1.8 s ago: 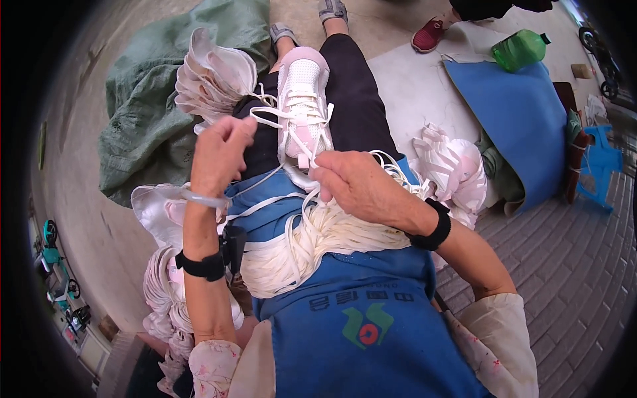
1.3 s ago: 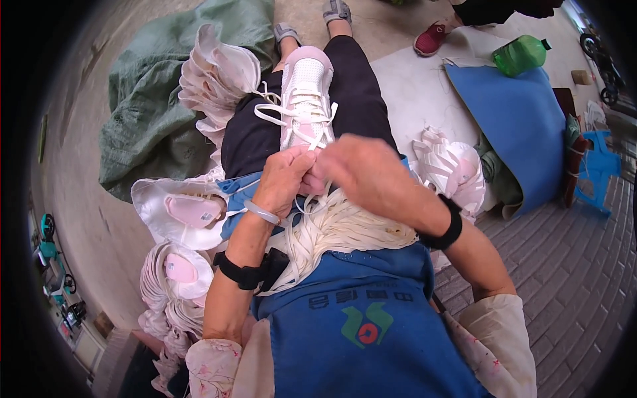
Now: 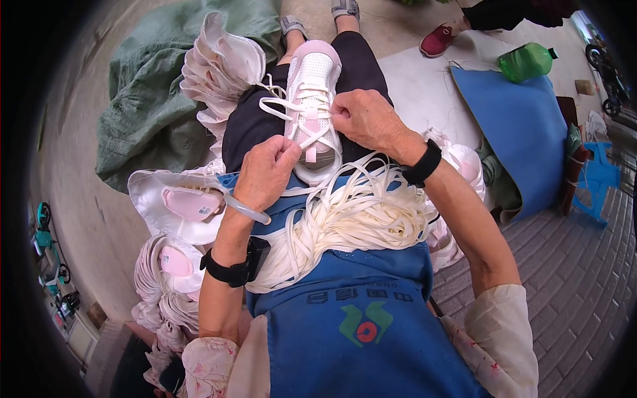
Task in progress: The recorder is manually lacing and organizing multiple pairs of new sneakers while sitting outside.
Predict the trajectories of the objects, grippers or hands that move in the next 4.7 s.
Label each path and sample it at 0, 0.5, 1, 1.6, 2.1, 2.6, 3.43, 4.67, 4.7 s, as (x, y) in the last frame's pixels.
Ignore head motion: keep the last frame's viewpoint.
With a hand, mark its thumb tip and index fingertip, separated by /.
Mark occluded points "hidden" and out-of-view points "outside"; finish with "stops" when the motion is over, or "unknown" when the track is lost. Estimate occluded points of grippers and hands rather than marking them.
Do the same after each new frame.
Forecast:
left hand: (296, 147)/(289, 155) (278, 131)/(267, 146) (236, 121)/(230, 143) (183, 110)/(202, 119) (232, 114)/(239, 112) (279, 149)/(284, 140) (273, 137)/(269, 134) (280, 124)/(275, 123) (279, 124)/(275, 123)
right hand: (339, 117)/(341, 116) (344, 108)/(350, 105) (340, 132)/(350, 131) (376, 110)/(370, 122) (383, 134)/(384, 125) (379, 150)/(371, 143) (375, 139)/(371, 134) (355, 131)/(358, 129) (355, 131)/(357, 129)

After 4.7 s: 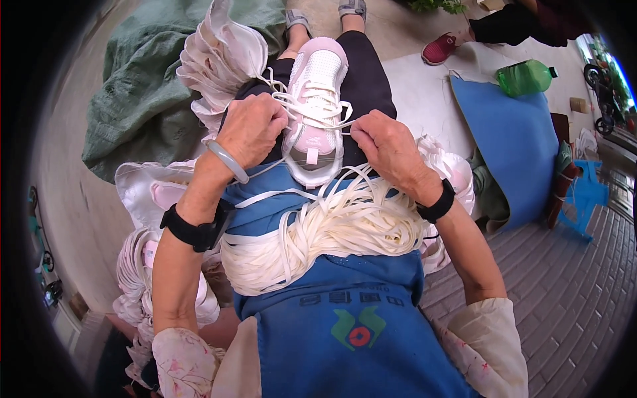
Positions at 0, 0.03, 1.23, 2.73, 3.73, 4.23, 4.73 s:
laced pink and white sneaker upper: (317, 109) (317, 111) (315, 117) (305, 103) (285, 109) (289, 107) (277, 100)
white shoelace: (317, 112) (317, 114) (312, 110) (316, 109) (311, 108) (311, 109) (304, 109)
left hand: (280, 122)/(275, 120) (279, 122)/(274, 120) (287, 125)/(280, 122) (299, 138)/(301, 133) (325, 141)/(320, 139) (322, 140)/(317, 138) (313, 137)/(308, 137)
right hand: (357, 136)/(359, 134) (356, 136)/(358, 134) (339, 134)/(344, 131) (340, 151)/(339, 141) (346, 148)/(343, 140) (341, 148)/(340, 141) (297, 167)/(295, 160)

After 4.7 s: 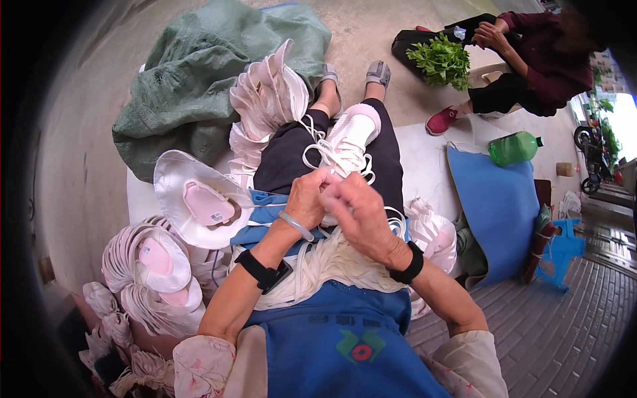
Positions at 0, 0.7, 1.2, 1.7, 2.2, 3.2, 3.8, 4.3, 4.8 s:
laced pink and white sneaker upper: (347, 149) (336, 164) (349, 178) (208, 211) (190, 206) (152, 255) (144, 267) stops
white shoelace: (339, 158) (332, 162) (328, 165) hidden hidden hidden hidden hidden hidden
pink and white sneaker upper: (202, 201) (202, 201) (202, 201) (202, 201) (202, 201) (202, 201) (202, 201) (155, 204) (156, 221)
tied bundle of nested sneaker uppers: (268, 101) (268, 101) (268, 101) (268, 101) (268, 101) (268, 101) (245, 137) (243, 150) (243, 155)
left hand: (338, 183)/(333, 182) (336, 210)/(329, 207) (353, 226)/(338, 222) (160, 212)/(187, 186) (165, 224)/(181, 219) (193, 227)/(196, 236) (228, 130)/(206, 130) (183, 175)/(182, 167) (170, 239)/(170, 238)
right hand: (331, 203)/(330, 196) (359, 141)/(373, 134) (369, 160)/(361, 143) (252, 230)/(247, 204) (298, 202)/(298, 185) (308, 169)/(306, 161) (291, 204)/(288, 197) (289, 197)/(287, 197) (291, 196)/(289, 195)

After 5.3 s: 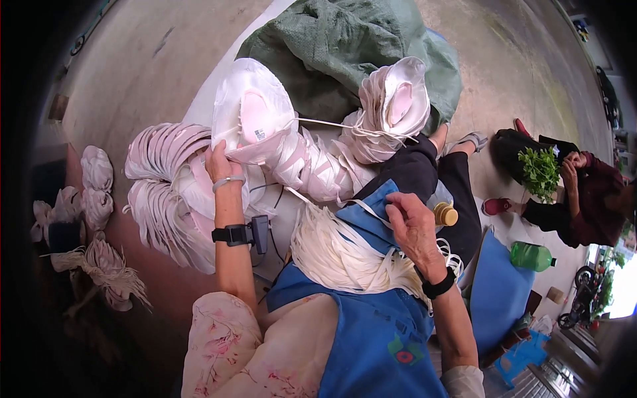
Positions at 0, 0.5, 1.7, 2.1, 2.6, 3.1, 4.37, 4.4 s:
pink and white sneaker upper: (253, 111) (425, 173) (355, 166) (308, 175) (293, 166) (271, 167) (294, 131) (294, 131)
tied bundle of nested sneaker uppers: (358, 139) (381, 133) (403, 119) (392, 127) (384, 130) (375, 129) (383, 130) (384, 130)
left hand: (222, 140)/(218, 137) (375, 216)/(372, 201) (283, 154)/(274, 156) (276, 175)/(281, 167) (276, 187)/(268, 169) (253, 174)/(251, 151) (341, 146)/(338, 149) (343, 146)/(339, 148)
right hand: (392, 208)/(391, 199) (382, 212)/(385, 187) (383, 223)/(377, 182) (348, 207)/(364, 179) (349, 220)/(355, 189) (527, 210)/(523, 202) (389, 150)/(398, 152) (389, 150)/(398, 151)

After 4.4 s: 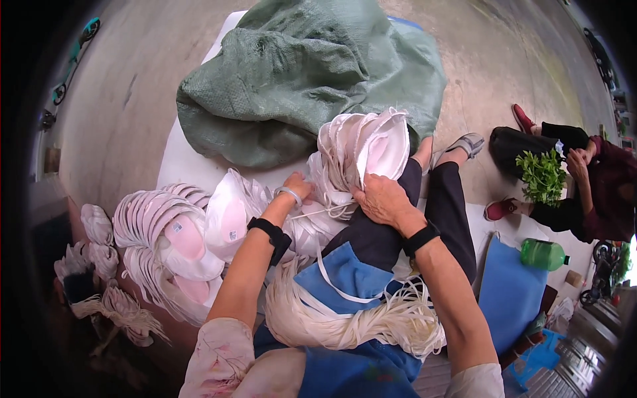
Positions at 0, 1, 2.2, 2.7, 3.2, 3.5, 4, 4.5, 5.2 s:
tied bundle of nested sneaker uppers: (348, 164) (336, 158) (408, 239) (451, 185) (522, 144) (498, 186) (431, 229) (445, 287) (430, 273)
left hand: (313, 182)/(311, 184) (278, 180)/(277, 161) (297, 210)/(305, 123) (395, 104)/(413, 72) unknown
right hand: (354, 191)/(368, 188) (351, 201)/(354, 192) (459, 265)/(457, 235) (480, 236)/(470, 211) (543, 254)/(539, 206) (518, 250)/(513, 208) (457, 258)/(451, 224) (466, 293)/(455, 272) (426, 323)/(438, 304)

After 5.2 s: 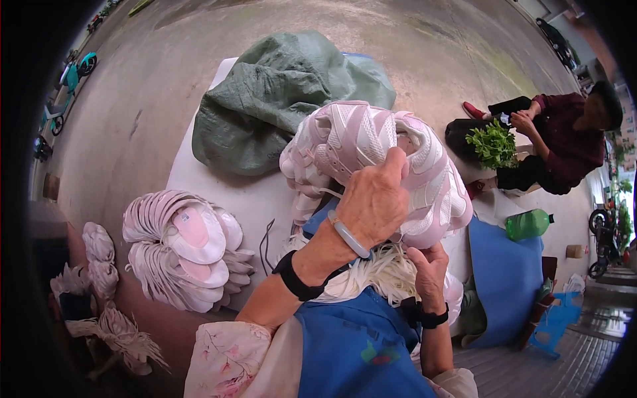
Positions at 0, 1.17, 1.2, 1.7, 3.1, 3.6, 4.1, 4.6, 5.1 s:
tied bundle of nested sneaker uppers: (373, 159) (397, 167) (398, 165) (384, 161) (391, 161) (380, 161) (372, 166) stops
left hand: (394, 184)/(398, 170) (346, 157)/(348, 134) (348, 160)/(352, 137) (357, 180)/(364, 160) (332, 156)/(326, 151) (330, 162)/(326, 154) (317, 191)/(308, 175) (326, 176)/(317, 155) (352, 211)/(342, 184)
right hand: (406, 250)/(413, 234) (411, 224)/(413, 207) (414, 223)/(416, 206) (421, 229)/(432, 205) (441, 212)/(441, 199) (459, 232)/(454, 218) (451, 245)/(448, 224) (449, 247)/(446, 226) (452, 248)/(447, 229)

